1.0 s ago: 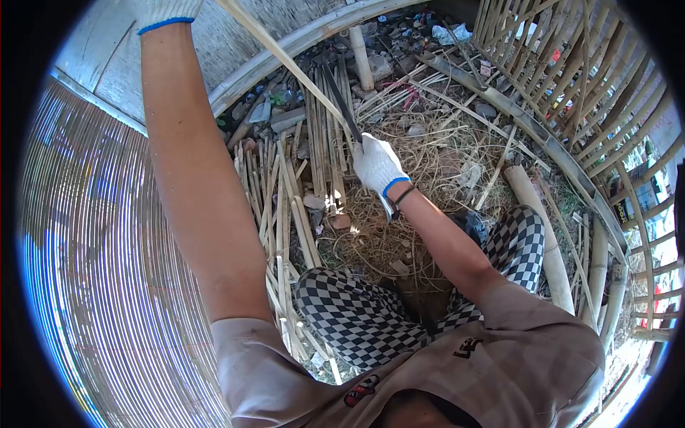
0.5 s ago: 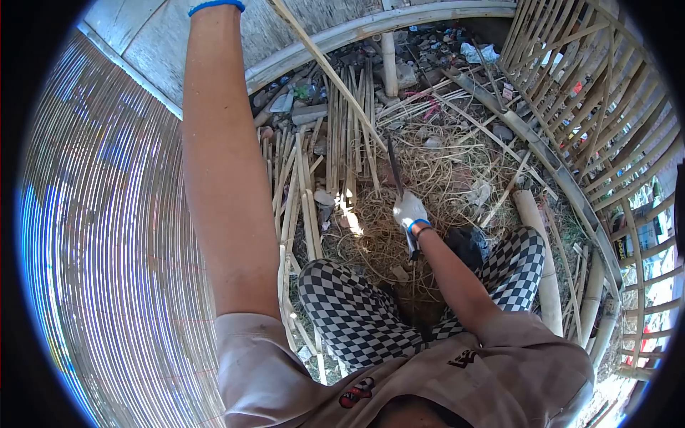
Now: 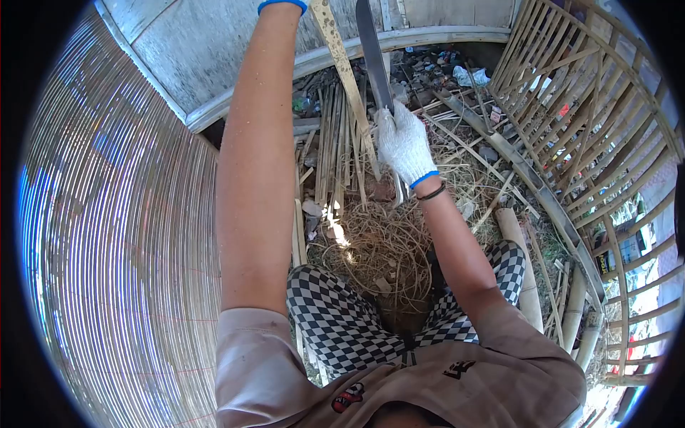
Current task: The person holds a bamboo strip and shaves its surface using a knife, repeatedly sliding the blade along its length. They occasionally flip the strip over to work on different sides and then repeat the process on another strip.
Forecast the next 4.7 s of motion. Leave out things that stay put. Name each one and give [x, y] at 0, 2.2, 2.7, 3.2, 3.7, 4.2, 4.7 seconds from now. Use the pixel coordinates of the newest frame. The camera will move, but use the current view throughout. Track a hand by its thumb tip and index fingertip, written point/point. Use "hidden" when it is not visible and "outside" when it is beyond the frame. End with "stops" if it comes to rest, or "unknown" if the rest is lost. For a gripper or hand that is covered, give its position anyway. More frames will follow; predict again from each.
long bamboo strip: [342, 64] hidden [320, 78] [303, 89] [302, 82] [298, 40] [302, 62]
long dark-bladed knife: [381, 91] hidden [359, 131] [362, 150] [386, 189] [386, 138] [342, 47]

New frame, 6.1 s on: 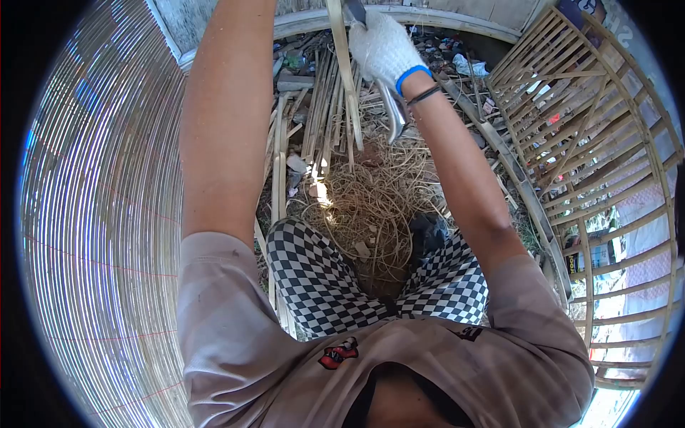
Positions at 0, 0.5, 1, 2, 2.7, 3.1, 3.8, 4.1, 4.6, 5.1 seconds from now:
long bamboo strip: hidden hidden hidden [256, 70] [251, 73] [291, 55] [301, 44] [390, 102] [472, 113] [449, 119]
long dark-bladed knife: hidden hidden hidden [359, 132] [373, 157] [372, 159] [383, 171] stops

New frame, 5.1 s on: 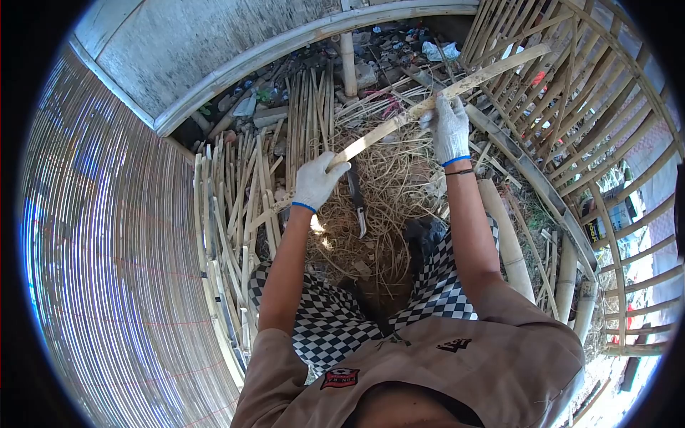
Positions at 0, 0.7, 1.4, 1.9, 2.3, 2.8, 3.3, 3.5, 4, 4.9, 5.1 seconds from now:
long bamboo strip: [396, 122] [383, 124] [356, 132] [356, 138] [359, 135] [333, 138] [354, 142] [357, 141] [348, 138] [183, 209] [174, 220]
left hand: [346, 168]/[336, 162] [328, 163]/[317, 158] [323, 157]/[315, 146] [328, 161]/[320, 150] [334, 161]/[327, 156] [319, 156]/[314, 155] [320, 157]/[311, 174] [323, 158]/[309, 176] [322, 158]/[311, 157] [124, 267]/[144, 247] [121, 270]/[144, 247]
right hand: [440, 93]/[436, 96] [422, 101]/[416, 107] [424, 99]/[419, 109] [428, 102]/[423, 115] [423, 102]/[419, 115] [368, 136]/[372, 145] [405, 108]/[403, 115] [406, 111]/[406, 117] [411, 113]/[408, 119] [325, 196]/[334, 197] [348, 216]/[361, 207]

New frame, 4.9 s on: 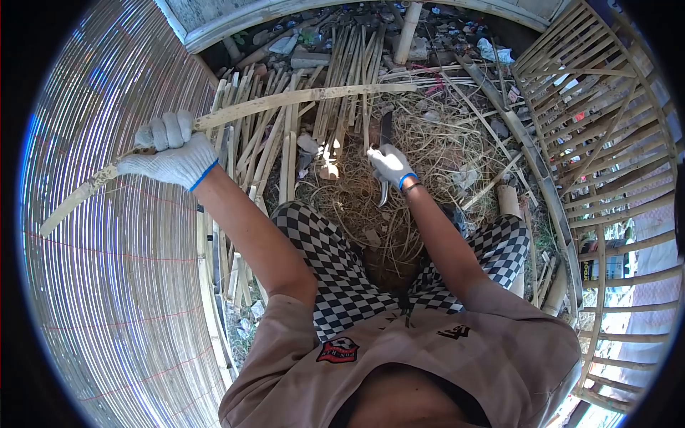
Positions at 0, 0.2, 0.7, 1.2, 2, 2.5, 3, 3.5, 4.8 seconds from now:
long bamboo strip: [219, 117] [207, 126] [196, 121] [187, 117] [224, 104] [239, 106] [262, 105] [242, 116] [252, 99]
long dark-bladed knife: [385, 144] [385, 157] [388, 156] [424, 130] [330, 119] [363, 111] [354, 107] [362, 121] [349, 117]
left hand: [118, 177]/[154, 154] [114, 179]/[155, 154] [122, 165]/[168, 141] [135, 154]/[192, 125] [152, 135]/[223, 112] [149, 139]/[219, 103] [141, 137]/[210, 117] [132, 139]/[190, 124] [150, 116]/[200, 105]
right hand: [369, 151]/[375, 155] [377, 179]/[391, 175] [383, 180]/[390, 185] [412, 154]/[414, 158] [351, 155]/[353, 143] [361, 144]/[368, 139] [361, 143]/[367, 137] [363, 140]/[368, 136] [357, 145]/[362, 143]

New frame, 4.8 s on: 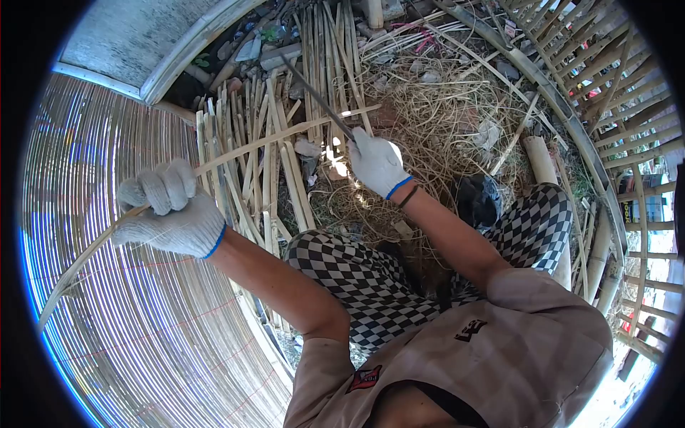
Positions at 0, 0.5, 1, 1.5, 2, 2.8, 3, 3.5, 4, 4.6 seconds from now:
long bamboo strip: [199, 170] [205, 180] [205, 180] [202, 170] [201, 175] [190, 171] [197, 168] [204, 179] [208, 174] [217, 154]
long dark-bladed knife: [334, 118] [350, 110] [381, 122] [394, 121] [350, 119] [365, 120] [311, 136] [314, 134] [368, 117] [399, 128]
left hand: [112, 252]/[149, 211] [117, 275]/[154, 231] [114, 276]/[152, 234] [104, 256]/[152, 219] [111, 246]/[152, 215] [120, 238]/[143, 190] [122, 240]/[145, 191] [133, 250]/[161, 210] [127, 249]/[161, 210] [126, 217]/[167, 183]
right hand: [353, 146]/[358, 142] [361, 138]/[364, 135] [379, 134]/[384, 135] [395, 138]/[400, 141] [357, 142]/[360, 139] [375, 136]/[380, 137] [335, 156]/[342, 153] [338, 157]/[343, 152] [366, 132]/[372, 134] [396, 142]/[403, 144]

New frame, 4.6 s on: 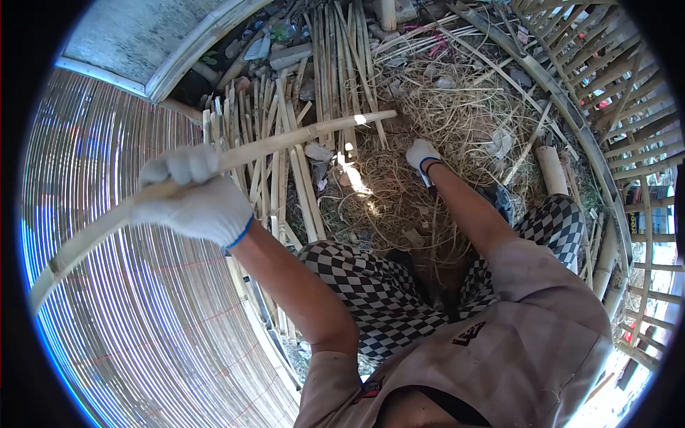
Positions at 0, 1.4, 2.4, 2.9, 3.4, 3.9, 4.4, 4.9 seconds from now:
long bamboo strip: [225, 160] [334, 125] [355, 88] [377, 90] [455, 69] [121, 86] [252, 71] [192, 127]
left hand: [125, 227]/[170, 191] [187, 181]/[210, 183] [242, 114]/[270, 109] [285, 100]/[301, 96] [372, 108]/[341, 75] [153, 87]/[178, 75] [226, 49]/[244, 43] [114, 130]/[145, 103]
right hand: [409, 148]/[415, 150] [455, 88]/[442, 97] [490, 58]/[472, 63] [497, 65]/[475, 69] [472, 40]/[452, 54] [412, 114]/[419, 115] [409, 194]/[420, 177] [413, 178]/[424, 170]

